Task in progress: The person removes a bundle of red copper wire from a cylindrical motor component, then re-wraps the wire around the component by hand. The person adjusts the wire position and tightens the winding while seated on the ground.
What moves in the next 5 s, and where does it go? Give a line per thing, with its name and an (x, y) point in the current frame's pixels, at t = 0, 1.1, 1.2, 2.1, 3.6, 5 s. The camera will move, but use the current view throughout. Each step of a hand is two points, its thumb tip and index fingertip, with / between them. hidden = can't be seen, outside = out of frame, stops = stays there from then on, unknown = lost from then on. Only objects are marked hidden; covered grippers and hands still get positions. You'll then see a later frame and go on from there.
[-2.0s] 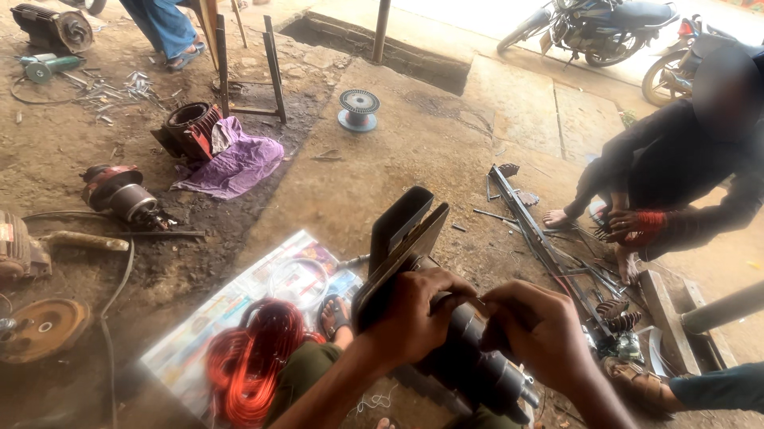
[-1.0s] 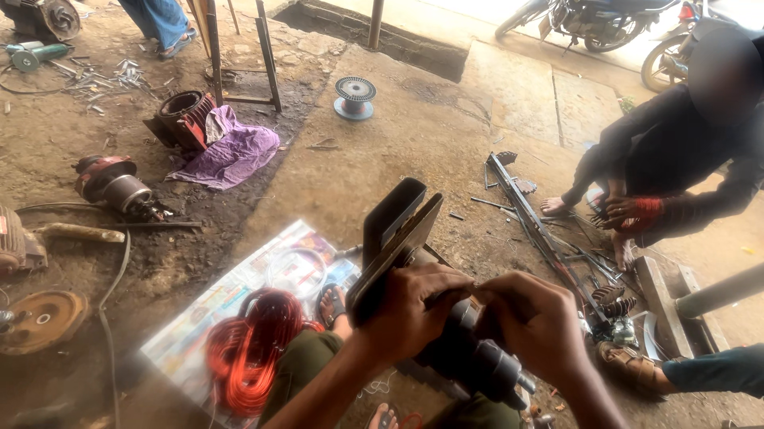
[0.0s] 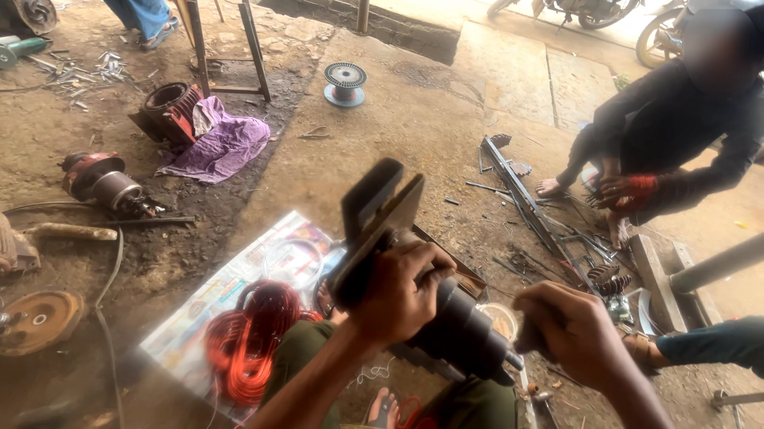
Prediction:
stepped coil-winding former with backing plate: (403, 276) (397, 284) (398, 283) (397, 283) (351, 276) (364, 235)
red copper wire: hidden (478, 291) (474, 290) (464, 285) (473, 301) (587, 326)
small dark purple rag: (532, 337) (527, 345) (520, 337) (514, 341) (559, 368) (666, 424)
left hand: (446, 268)/(448, 265) (441, 279)/(450, 238) (439, 278)/(451, 240) (436, 275)/(445, 267) (395, 268)/(395, 267) (414, 222)/(412, 221)
right hand: (530, 306)/(520, 305) (518, 311)/(502, 302) (513, 308)/(499, 299) (498, 306)/(480, 291) (537, 334)/(520, 326) (668, 384)/(664, 371)

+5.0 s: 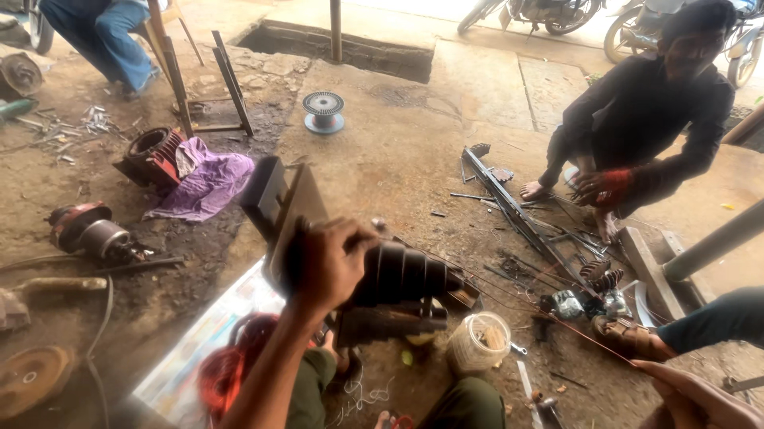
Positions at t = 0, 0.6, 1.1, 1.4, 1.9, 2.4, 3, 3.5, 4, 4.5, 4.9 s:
stepped coil-winding former with backing plate: (328, 256) (332, 266) (325, 266) (352, 270) (350, 265) (350, 266) (340, 268) (333, 280) (314, 279) (316, 293) (326, 295)
red copper wire: (561, 324) (594, 338) (570, 337) (479, 273) (450, 271) (439, 264) (423, 277) (454, 299) (528, 321) (450, 293) (475, 283)
small dark purple rag: (659, 418) outside (636, 418) (541, 338) hidden hidden (473, 331) (523, 366) (593, 399) (536, 363) (551, 349)
left hand: (376, 238)/(374, 238) (380, 245)/(380, 246) (369, 253)/(369, 253) (388, 251)/(388, 250) (388, 253)/(386, 252) (390, 256)/(388, 253) (378, 256)/(376, 255) (372, 266)/(372, 266) (354, 261)/(353, 260) (359, 276)/(359, 272) (372, 290)/(387, 277)
right hand: (656, 375)/(650, 363) (679, 383)/(667, 374) (620, 387)/(614, 368) (522, 319)/(517, 278) (506, 303)/(493, 278) (468, 287)/(458, 259) (459, 296)/(445, 290) (505, 321)/(494, 312) (577, 351)/(568, 343) (510, 315)/(498, 307) (525, 310)/(515, 301)

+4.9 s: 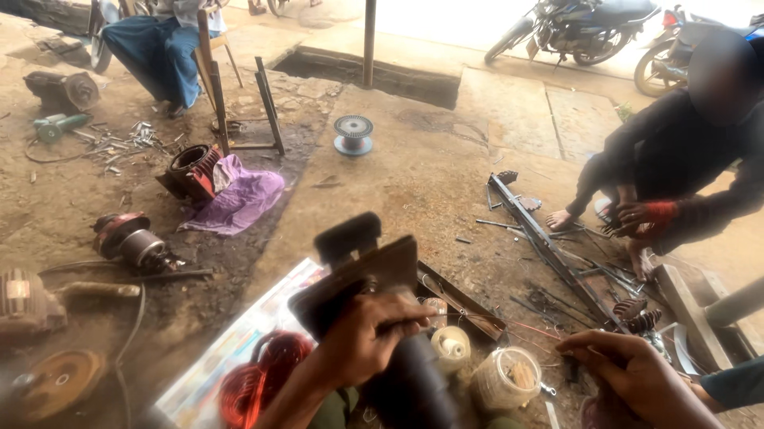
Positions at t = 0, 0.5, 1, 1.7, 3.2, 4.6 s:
stepped coil-winding former with backing plate: (372, 334) (382, 337) (378, 319) (334, 294) (331, 263) (393, 246)
red copper wire: (525, 328) (537, 344) (535, 335) (594, 374) outside (496, 328)
small dark purple rag: (606, 405) (624, 421) (618, 423) outside outside (549, 397)
left hand: (420, 331)/(437, 318) (427, 337)/(442, 325) (417, 299)/(429, 291) (377, 272)/(385, 272) (406, 262)/(386, 250) (450, 274)/(458, 258)
right hand: (575, 359)/(563, 347) (595, 374)/(584, 363) (586, 369)/(577, 356) (669, 423)/(652, 405) outside (521, 341)/(511, 337)

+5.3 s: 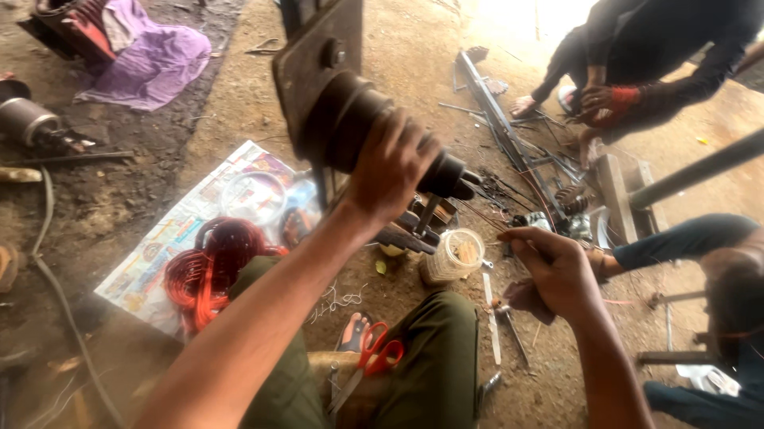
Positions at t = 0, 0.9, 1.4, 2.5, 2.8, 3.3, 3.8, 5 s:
stepped coil-winding former with backing plate: (352, 119) (347, 122) (326, 133) (329, 135) (320, 135) (306, 142) (301, 138) (297, 159)
red copper wire: (483, 218) (492, 195) (446, 200) (452, 201) (443, 200) (435, 191) (437, 190) (434, 206)
small dark purple rag: (528, 298) (528, 231) (461, 232) (459, 247) (454, 240) (440, 223) (436, 232) (445, 179)
left hand: (418, 150)/(430, 138) (402, 171)/(426, 140) (385, 184)/(416, 152) (390, 191)/(458, 183) (396, 197)/(450, 174) (378, 196)/(456, 185) (378, 209)/(441, 170) (380, 225)/(439, 200)
right hand: (514, 244)/(503, 235) (524, 187)/(516, 188) (447, 193)/(439, 197) (446, 206)/(443, 200) (433, 202)/(433, 189) (421, 209)/(413, 177) (440, 222)/(431, 199) (462, 167)/(450, 169)

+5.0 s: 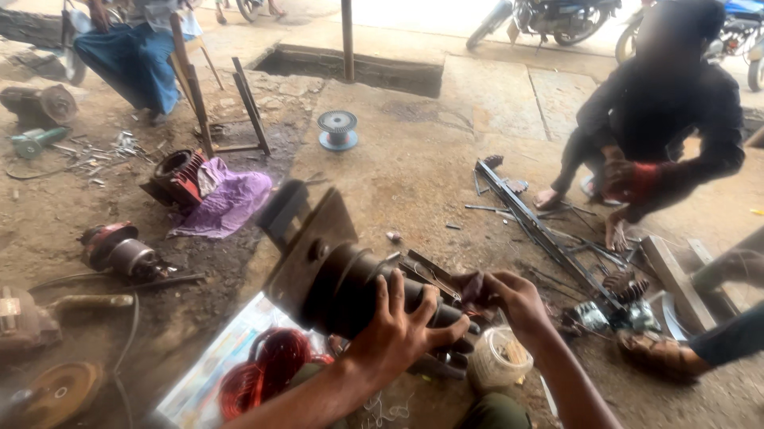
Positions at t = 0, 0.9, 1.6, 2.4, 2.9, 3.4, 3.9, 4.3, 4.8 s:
stepped coil-winding former with backing plate: (343, 286) (339, 289) (332, 288) (332, 289) (334, 288) (333, 288) (332, 290) (322, 271) (309, 267)
red copper wire: (467, 317) (468, 316) (466, 316) (464, 319) (472, 330) (470, 326) (466, 321) (457, 312) (453, 296)
small dark purple rag: (475, 290) (477, 294) (484, 283) (471, 300) (487, 314) (484, 330) (471, 341) (462, 349) (454, 357)
left hand: (417, 339)/(466, 314) (412, 343)/(461, 309) (411, 336)/(460, 308) (407, 338)/(465, 315) (409, 335)/(465, 316) (412, 331)/(462, 311) (415, 320)/(439, 290) (409, 295)/(429, 270) (385, 285)/(415, 255)
right hand: (489, 278)/(479, 280) (489, 291)/(477, 285) (493, 269)/(482, 260) (481, 306)/(474, 287) (485, 326)/(481, 313) (483, 323)/(471, 311) (465, 320)/(464, 305) (462, 321)/(453, 304) (455, 361)/(451, 348)

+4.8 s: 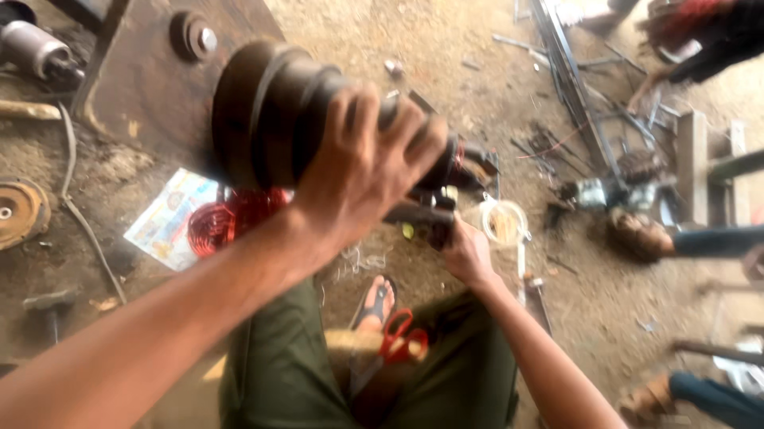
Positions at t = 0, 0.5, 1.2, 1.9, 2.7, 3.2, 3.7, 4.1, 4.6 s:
stepped coil-winding former with backing plate: (260, 113) (324, 115) (316, 101) (283, 112) (292, 104) (288, 113) (340, 93) (327, 112) (292, 102)
red copper wire: (457, 163) (508, 180) (504, 167) (501, 161) (498, 162) (505, 200) (522, 166) (526, 217) (499, 142)
small dark purple rag: (443, 230) (547, 161) (498, 261) (452, 286) (439, 268) (454, 270) (474, 274) (544, 147) (438, 264)
left hand: (377, 152)/(431, 116) (431, 183)/(485, 143) (445, 149)/(487, 113) (422, 142)/(448, 111) (418, 137)/(462, 109) (440, 160)/(465, 143) (463, 142)/(504, 107) (468, 175)/(496, 159) (427, 125)/(467, 92)
right hand: (443, 234)/(442, 221) (559, 155)/(554, 172) (501, 226)/(512, 259) (470, 277)/(466, 281) (448, 260)/(445, 262) (482, 200)/(478, 181) (483, 270)/(481, 271) (552, 153)/(557, 159) (465, 243)/(449, 243)

